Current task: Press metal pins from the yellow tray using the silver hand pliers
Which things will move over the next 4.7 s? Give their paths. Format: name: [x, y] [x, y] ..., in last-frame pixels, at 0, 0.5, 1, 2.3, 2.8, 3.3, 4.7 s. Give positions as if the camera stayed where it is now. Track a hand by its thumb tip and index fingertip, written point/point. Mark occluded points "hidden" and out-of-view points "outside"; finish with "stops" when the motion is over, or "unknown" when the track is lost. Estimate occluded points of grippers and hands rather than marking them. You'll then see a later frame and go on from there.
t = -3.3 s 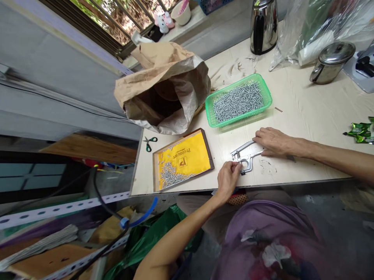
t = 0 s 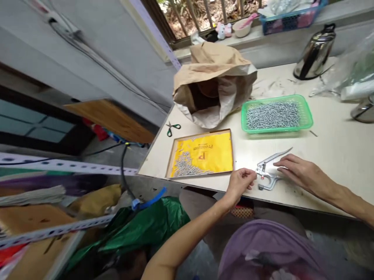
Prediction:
silver hand pliers: [268, 172] [270, 172] [270, 172] [268, 182] [268, 173] [269, 174] [271, 165]
small metal pin: [257, 173] [262, 178] [261, 180] hidden [261, 179] [261, 180] hidden
left hand: [260, 172]/[255, 175] [263, 178]/[261, 182] [262, 181]/[260, 186] unknown
right hand: [280, 166]/[272, 166] [291, 180]/[285, 174] [293, 179]/[285, 179] [247, 173]/[234, 150] [287, 186]/[275, 153] [284, 179]/[281, 161] [289, 174]/[286, 161]

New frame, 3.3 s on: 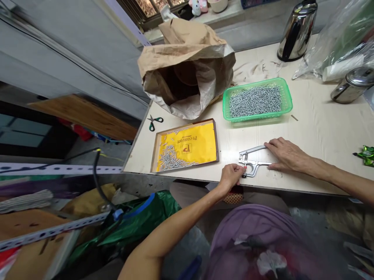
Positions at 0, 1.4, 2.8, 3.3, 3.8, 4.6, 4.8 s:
silver hand pliers: [252, 161] [256, 152] [253, 159] stops
left hand: [244, 167]/[244, 172] [266, 164]/[268, 155] [179, 147]/[165, 145] [172, 142]/[175, 140] [178, 140]/[181, 142] [194, 146]/[193, 149] [181, 143]/[183, 139]
right hand: [266, 164]/[264, 147] [271, 159]/[269, 147] [264, 123]/[259, 108] unknown

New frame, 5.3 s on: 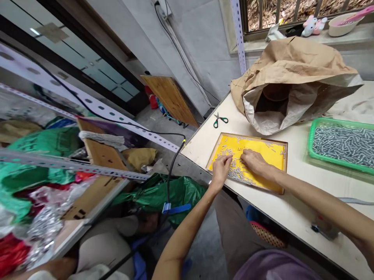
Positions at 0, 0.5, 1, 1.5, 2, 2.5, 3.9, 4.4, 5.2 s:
left hand: [230, 158]/[234, 156] [247, 157]/[248, 158] [252, 164]/[249, 164] [252, 162]/[253, 166] [237, 166]/[238, 166] [238, 163]/[239, 165] [239, 166]/[239, 165] [249, 163]/[245, 167] [234, 164]/[236, 165]
right hand: [243, 160]/[242, 164] [243, 160]/[248, 161] [262, 158]/[259, 150] [252, 159]/[254, 164] [258, 168]/[255, 168] [258, 161]/[256, 163] [247, 165]/[244, 167] [247, 161]/[245, 163] [241, 165]/[240, 164]

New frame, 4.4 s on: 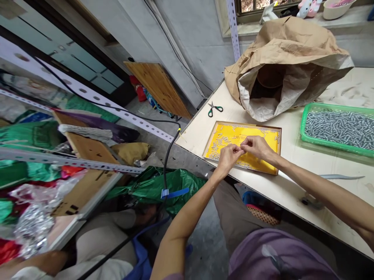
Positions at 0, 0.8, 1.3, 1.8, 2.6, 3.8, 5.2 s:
left hand: [245, 149]/[241, 153] [230, 151]/[232, 152] [237, 153]/[236, 153] [240, 150]/[240, 152] [239, 151]/[239, 151] [228, 148]/[232, 143] [212, 146]/[215, 148]
right hand: [243, 147]/[242, 148] [237, 152]/[236, 151] [239, 149]/[236, 151] [243, 147]/[239, 149] [241, 145]/[240, 147] [251, 143]/[248, 145] [240, 140]/[240, 142]

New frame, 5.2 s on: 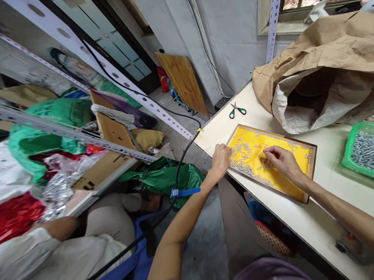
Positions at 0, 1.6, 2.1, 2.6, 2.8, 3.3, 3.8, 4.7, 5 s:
left hand: [229, 151]/[232, 153] [217, 179]/[214, 171] [201, 183]/[208, 180] [223, 192]/[225, 192] [214, 194]/[217, 196] [192, 197]/[192, 193] [230, 159]/[229, 162] [258, 154]/[254, 158] [237, 149]/[241, 151]
right hand: [265, 152]/[263, 154] [252, 164]/[258, 152] unknown

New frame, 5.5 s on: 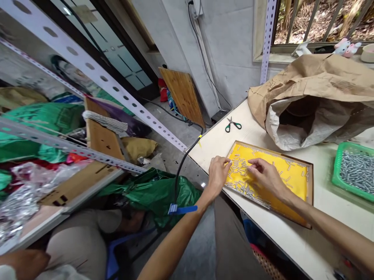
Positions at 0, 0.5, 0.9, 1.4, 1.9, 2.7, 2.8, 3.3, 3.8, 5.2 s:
left hand: [228, 163]/[230, 162] [252, 171]/[250, 174] [236, 167]/[240, 165] [248, 168]/[247, 171] [254, 168]/[252, 166] [234, 177]/[235, 168] [237, 182]/[237, 168] [243, 175]/[241, 156] [244, 180]/[249, 179] [243, 174]/[247, 173]
right hand: [248, 167]/[247, 163] [251, 166]/[248, 169] [235, 157]/[233, 160] [245, 162]/[245, 166] [265, 163]/[261, 165] [257, 179]/[250, 164] [256, 191]/[247, 177] [253, 192]/[249, 188] [257, 185]/[257, 186] [257, 184]/[256, 189]

